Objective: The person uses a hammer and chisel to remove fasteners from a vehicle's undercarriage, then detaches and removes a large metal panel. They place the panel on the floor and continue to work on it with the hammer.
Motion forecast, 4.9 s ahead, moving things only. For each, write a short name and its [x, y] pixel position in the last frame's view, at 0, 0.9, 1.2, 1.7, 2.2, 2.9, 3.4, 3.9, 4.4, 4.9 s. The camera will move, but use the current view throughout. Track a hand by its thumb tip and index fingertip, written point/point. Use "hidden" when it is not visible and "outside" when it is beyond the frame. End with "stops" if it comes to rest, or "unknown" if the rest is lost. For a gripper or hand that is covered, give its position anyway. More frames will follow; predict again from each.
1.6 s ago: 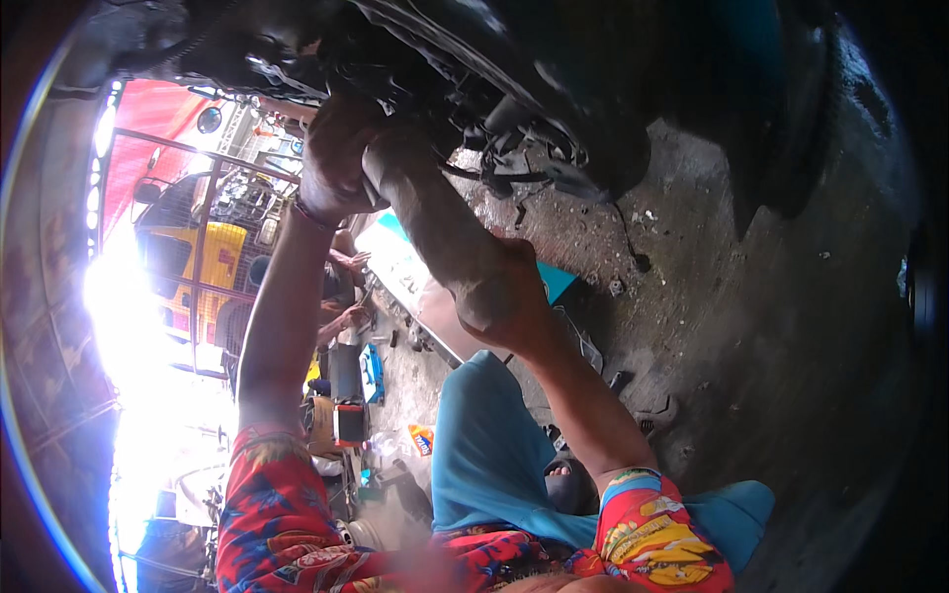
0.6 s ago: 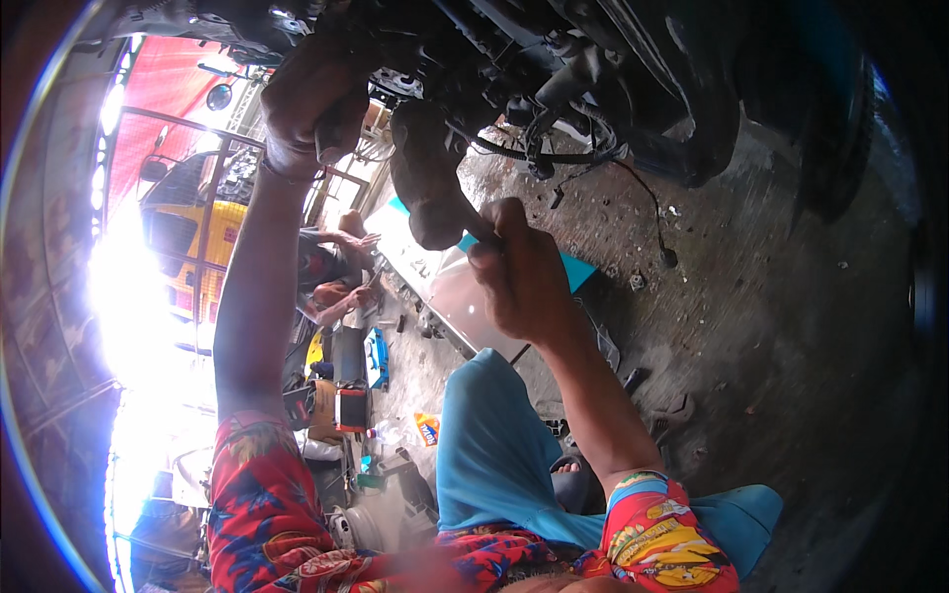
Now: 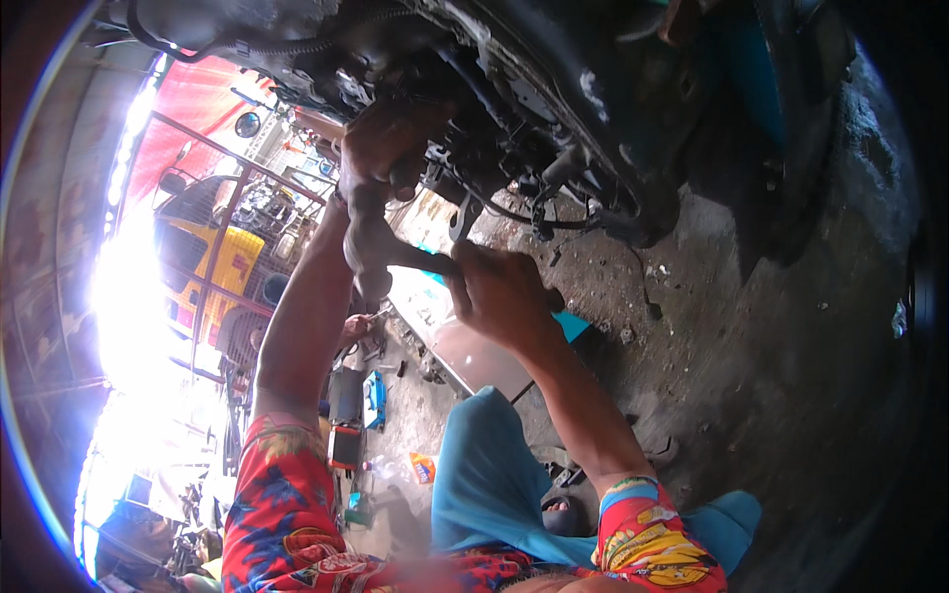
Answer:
ball-peen hammer with yellow handle: [423, 261] [459, 375] [448, 350] [426, 292] [470, 313] [502, 324] [468, 304] [503, 233] [524, 247] [544, 264]
steel chisel: [400, 178] [381, 181] [382, 173] [383, 176] [417, 186] [414, 177] [420, 177] [424, 173] [454, 169] [435, 154]
left hand: [431, 141]/[442, 107] [398, 128]/[424, 108] [402, 128]/[426, 111] [410, 128]/[425, 114] [447, 151]/[456, 128] [451, 146]/[454, 124] [438, 139]/[459, 115] [460, 161]/[466, 124] [474, 158]/[484, 124] [474, 151]/[468, 97]
right hand: [442, 274]/[459, 277] [446, 302]/[464, 306] [448, 299]/[465, 303] [453, 279]/[476, 287] [473, 312]/[477, 302] [477, 289]/[481, 291] [468, 284]/[480, 287] [495, 257]/[494, 252] [505, 297]/[526, 277] [513, 316]/[522, 289]

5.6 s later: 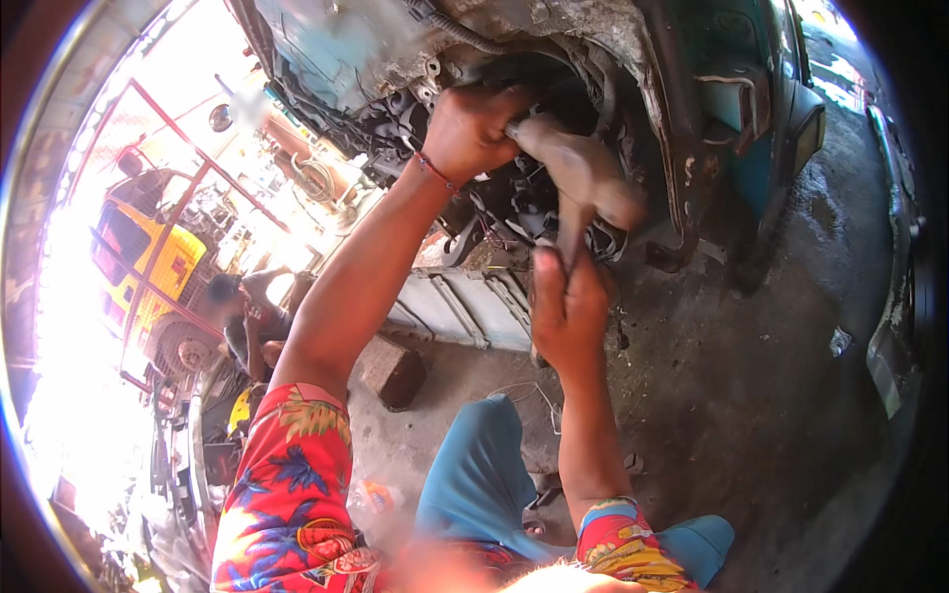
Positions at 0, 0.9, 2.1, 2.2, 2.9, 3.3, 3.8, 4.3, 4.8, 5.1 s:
ball-peen hammer with yellow handle: [572, 230] [580, 240] [588, 272] [587, 271] [552, 244] [595, 259] [599, 270] [581, 264] [586, 258] [695, 422]
steel chisel: [513, 129] [512, 116] [497, 202] [495, 202] [464, 151] [487, 159] [518, 172] [507, 163] [528, 144] [533, 135]
left hand: [523, 131]/[543, 97] [522, 119]/[540, 84] [509, 186]/[524, 162] [506, 190]/[517, 167] [469, 154]/[493, 116] [486, 146]/[528, 121] [518, 163]/[555, 141] [510, 159]/[543, 134] [515, 143]/[548, 118] [514, 138]/[547, 115]
right hand: [550, 261]/[543, 265] [541, 239]/[537, 268] [562, 289]/[551, 270] [562, 287]/[551, 268] [552, 288]/[546, 265] [599, 317]/[560, 281] [591, 309]/[576, 298] [568, 302]/[556, 296] [578, 289]/[549, 304] [632, 376]/[598, 359]

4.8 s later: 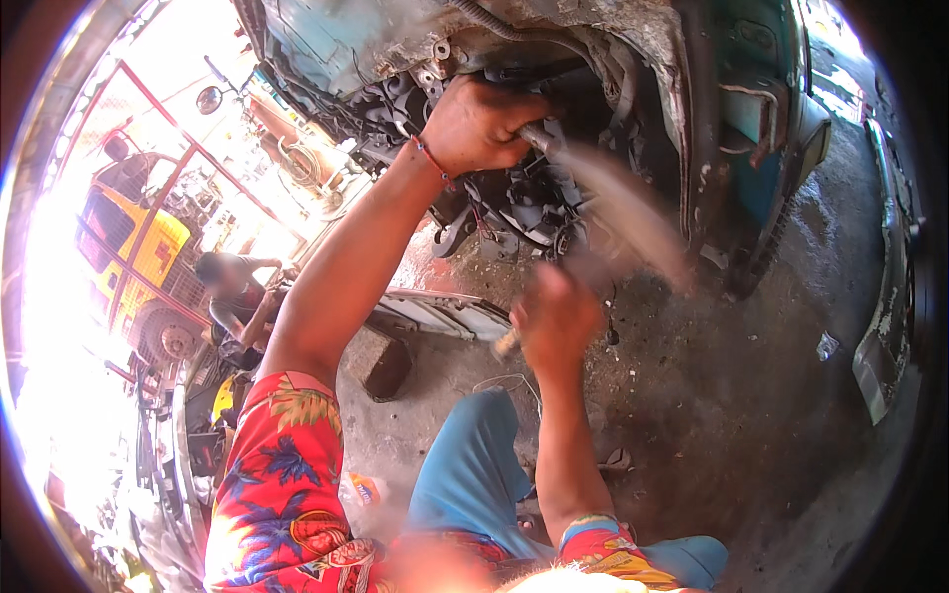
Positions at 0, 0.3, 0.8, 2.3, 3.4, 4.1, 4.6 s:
ball-peen hammer with yellow handle: [593, 259] [700, 431] [680, 384] [597, 267] [658, 287] [570, 293] [577, 287]
steel chisel: [534, 136] [539, 127] [536, 116] [509, 171] [518, 101] [526, 200] [525, 171]
left hand: [519, 135]/[556, 111] [519, 129]/[555, 108] [527, 119]/[561, 95] [510, 163]/[545, 143] [534, 110]/[551, 84] [514, 190]/[549, 174] [511, 164]/[554, 146]
right hand: [585, 292]/[551, 305] [641, 385]/[604, 364] [618, 375]/[595, 339] [557, 295]/[553, 258] [603, 311]/[576, 318] [550, 305]/[547, 311] [560, 299]/[558, 310]

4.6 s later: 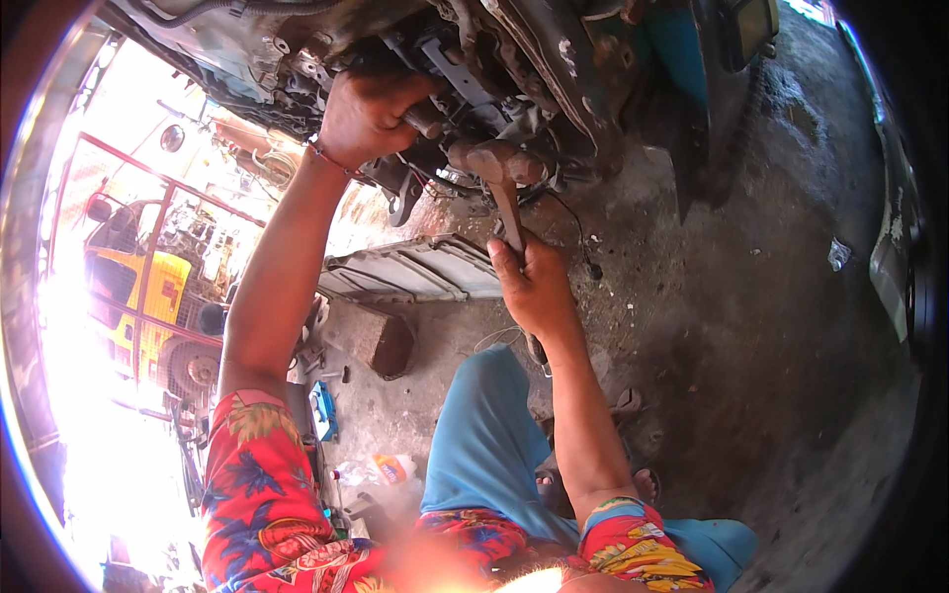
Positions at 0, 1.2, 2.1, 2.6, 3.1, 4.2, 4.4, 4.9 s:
ball-peen hammer with yellow handle: [512, 225] [677, 334] [556, 243] [502, 265] [560, 397] [574, 433] [655, 477] outside
steel chisel: [421, 122] [400, 45] [400, 202] [371, 145] [398, 86] [369, 117] [342, 175] [454, 307]
left hand: [408, 119]/[441, 89] [397, 56]/[410, 22] [448, 235]/[449, 183] [368, 136]/[370, 124] [397, 88]/[385, 75] [368, 110]/[370, 99] [346, 169]/[364, 175] [407, 306]/[437, 303]
right hand: [492, 242]/[499, 254] [633, 322]/[567, 318] [515, 253]/[529, 277] [496, 300]/[519, 315] [536, 414]/[567, 394] [550, 460]/[577, 428] [598, 528]/[652, 471] [775, 535]/[790, 531]

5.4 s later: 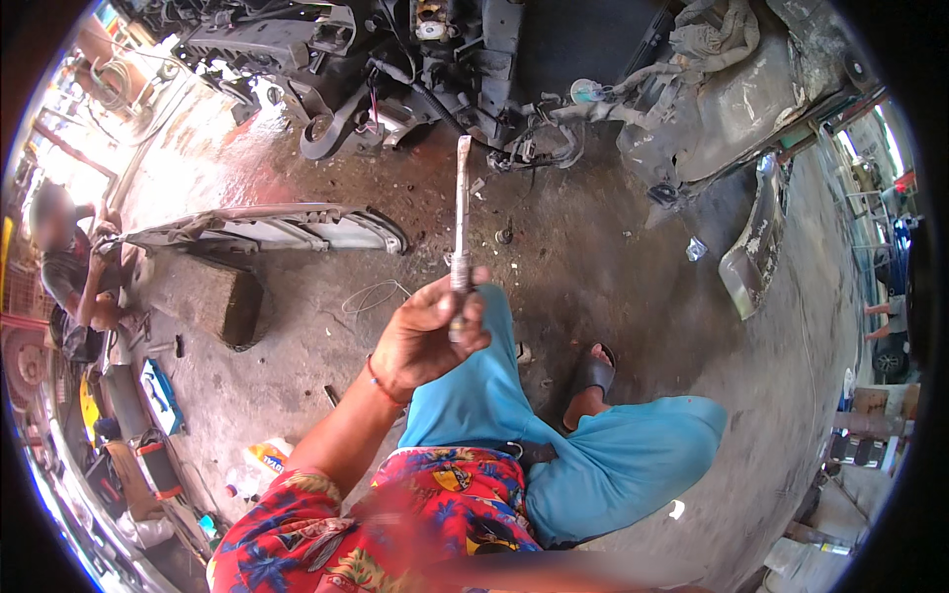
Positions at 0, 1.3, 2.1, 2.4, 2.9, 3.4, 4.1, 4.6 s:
ball-peen hammer with yellow handle: hidden [623, 200] [600, 102] [638, 66] [638, 87] [651, 93] [613, 288] [548, 268]
steel chisel: [461, 237] [429, 119] [428, 68] [413, 70] [429, 67] [444, 134] [392, 471] [375, 458]
left hand: [438, 292]/[478, 266] [464, 157]/[460, 152] [452, 98]/[437, 103] [451, 107]/[435, 114] [455, 106]/[442, 110] [463, 166]/[453, 176] [404, 480]/[403, 481] [390, 460]/[388, 464]
right hand: [571, 482]/[575, 482] [631, 235]/[616, 214] [583, 110]/[587, 111] [617, 54]/[616, 54] [608, 79]/[603, 73] [631, 71]/[622, 64] [609, 294]/[611, 244] [548, 287]/[539, 254]

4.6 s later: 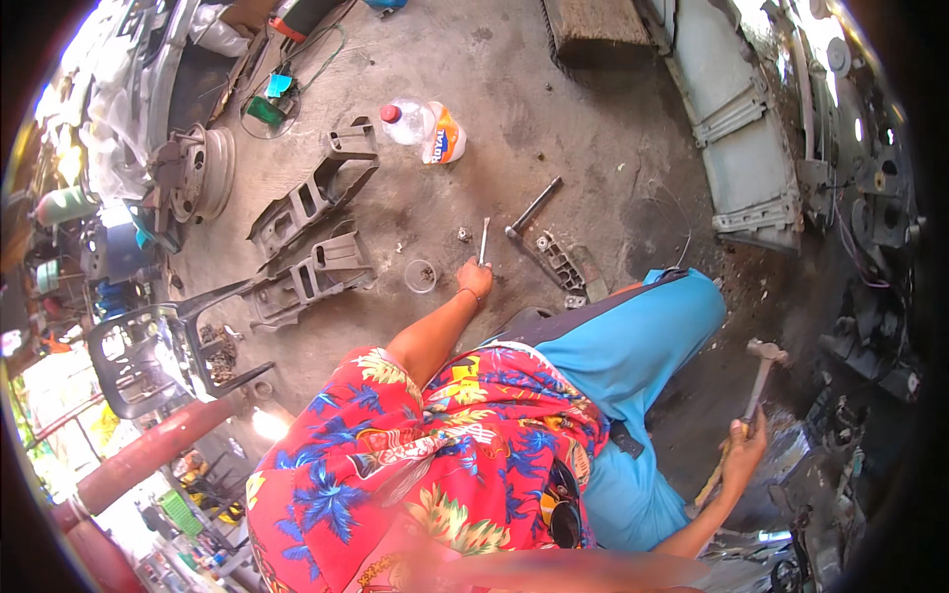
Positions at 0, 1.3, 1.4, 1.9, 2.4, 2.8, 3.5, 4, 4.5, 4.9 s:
ball-peen hammer with yellow handle: [747, 415] [706, 375] [706, 378] [703, 403] [738, 377] [687, 239] [573, 229] stops
steel chisel: [483, 246] [491, 225] [493, 218] [495, 228] [498, 228] [497, 228] [501, 227] [500, 227] [536, 257] [580, 297]
long grey metal body panel: [734, 119] [734, 119] [734, 119] [734, 119] [734, 119] [734, 119] [734, 119] [734, 119] [734, 119] [738, 85]
left hand: [490, 265]/[480, 262] [502, 246]/[491, 248] [503, 236]/[490, 238] [504, 248]/[491, 248] [513, 254]/[496, 254] [517, 260]/[505, 259] [517, 261]/[507, 262] [516, 266]/[503, 269] [784, 159]/[757, 150] [779, 171]/[780, 178]
right hand: [736, 421]/[756, 403] [701, 388]/[718, 368] [697, 393]/[714, 373] [694, 409]/[713, 389] [729, 388]/[750, 365] [695, 265]/[694, 227] [599, 216]/[605, 192] [761, 409]/[778, 380] [726, 464]/[749, 444] [705, 501]/[734, 482]

